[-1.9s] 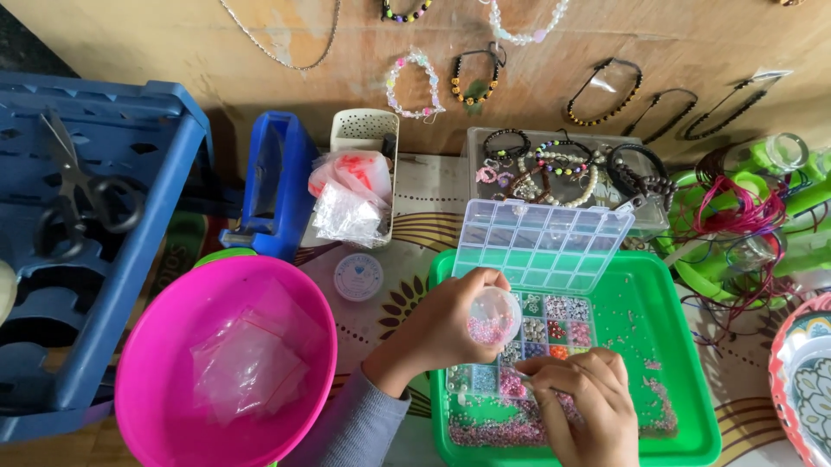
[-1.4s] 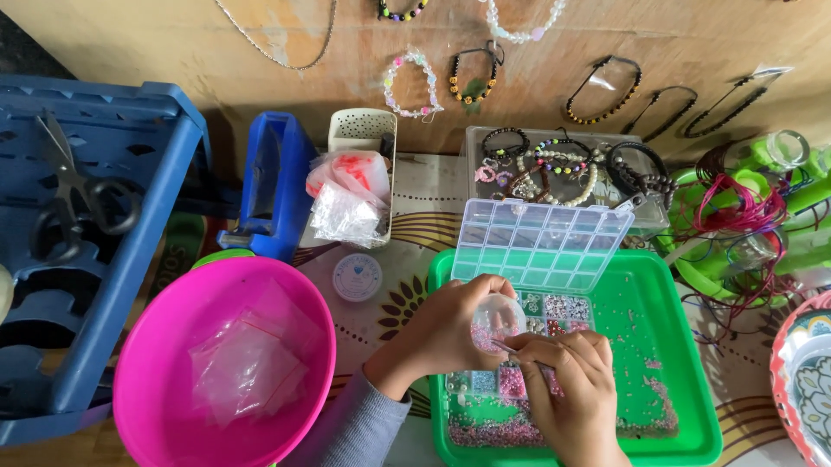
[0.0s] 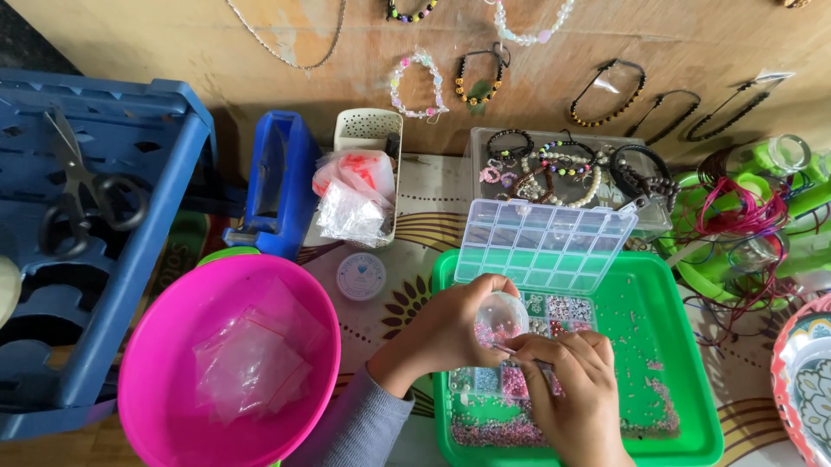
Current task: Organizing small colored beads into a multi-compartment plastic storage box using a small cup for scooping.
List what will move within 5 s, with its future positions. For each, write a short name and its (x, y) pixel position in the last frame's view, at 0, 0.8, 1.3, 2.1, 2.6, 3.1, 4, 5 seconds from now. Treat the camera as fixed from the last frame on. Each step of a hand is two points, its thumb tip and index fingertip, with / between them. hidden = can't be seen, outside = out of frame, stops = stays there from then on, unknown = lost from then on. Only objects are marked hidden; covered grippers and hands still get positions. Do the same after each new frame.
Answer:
small thin metal bead scoop: (505, 349) (503, 340) (503, 344) (503, 342) (517, 371) (531, 331) (535, 337) (520, 357)
right hand: (522, 352)/(520, 357) (519, 347)/(518, 351) (518, 350)/(518, 355) (517, 346)/(519, 349) (535, 377)/(533, 381) (550, 338)/(546, 339) (556, 347)/(556, 351) (539, 364)/(536, 369)

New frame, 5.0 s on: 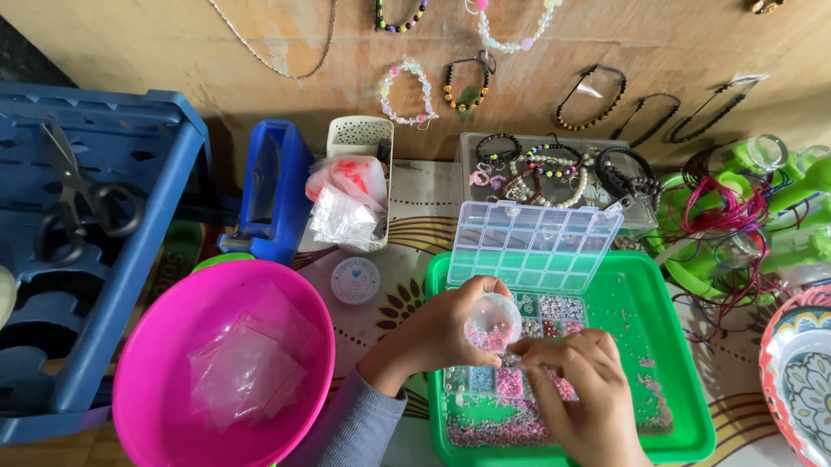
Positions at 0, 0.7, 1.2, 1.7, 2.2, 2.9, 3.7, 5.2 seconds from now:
small clear plastic cup of pink beads: (492, 322) (493, 322) (493, 320) (493, 319) (495, 318) (496, 319) (504, 337) (504, 339)
small thin metal bead scoop: (512, 354) (496, 347) (507, 351) (502, 347) (500, 344) (499, 346) (559, 373) (527, 358)
left hand: (495, 365)/(505, 302) (496, 362)/(509, 302) (494, 362)/(506, 300) (497, 362)/(506, 299) (498, 357)/(507, 297) (500, 360)/(510, 298) (508, 382)/(518, 314) (506, 381)/(517, 313)
right hand: (530, 361)/(527, 366) (509, 350)/(505, 347) (527, 358)/(528, 363) (515, 350)/(516, 350) (515, 348)/(516, 349) (511, 350)/(510, 346) (563, 376)/(563, 374) (546, 365)/(540, 362)

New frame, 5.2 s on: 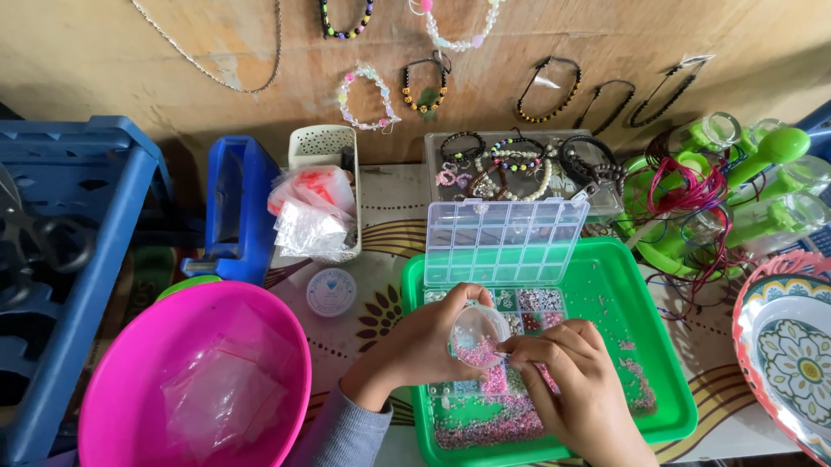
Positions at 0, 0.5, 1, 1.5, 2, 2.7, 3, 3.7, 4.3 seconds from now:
small thin metal bead scoop: (501, 354) (502, 354) (503, 361) (494, 346) (498, 358) (487, 362) (482, 361) (476, 365) (483, 363)
left hand: (484, 379)/(490, 309) (488, 377)/(490, 309) (479, 364)/(485, 302) (485, 364)/(487, 302) (475, 364)/(482, 299) (474, 366)/(484, 302) (477, 372)/(486, 307) (475, 371)/(488, 308) (481, 376)/(493, 310)
right hand: (520, 360)/(515, 357) (523, 361)/(517, 359) (524, 368)/(517, 371) (513, 352)/(511, 354) (518, 362)/(517, 366) (506, 369)/(500, 367) (503, 361)/(496, 360) (502, 365)/(489, 367) (504, 369)/(503, 372)

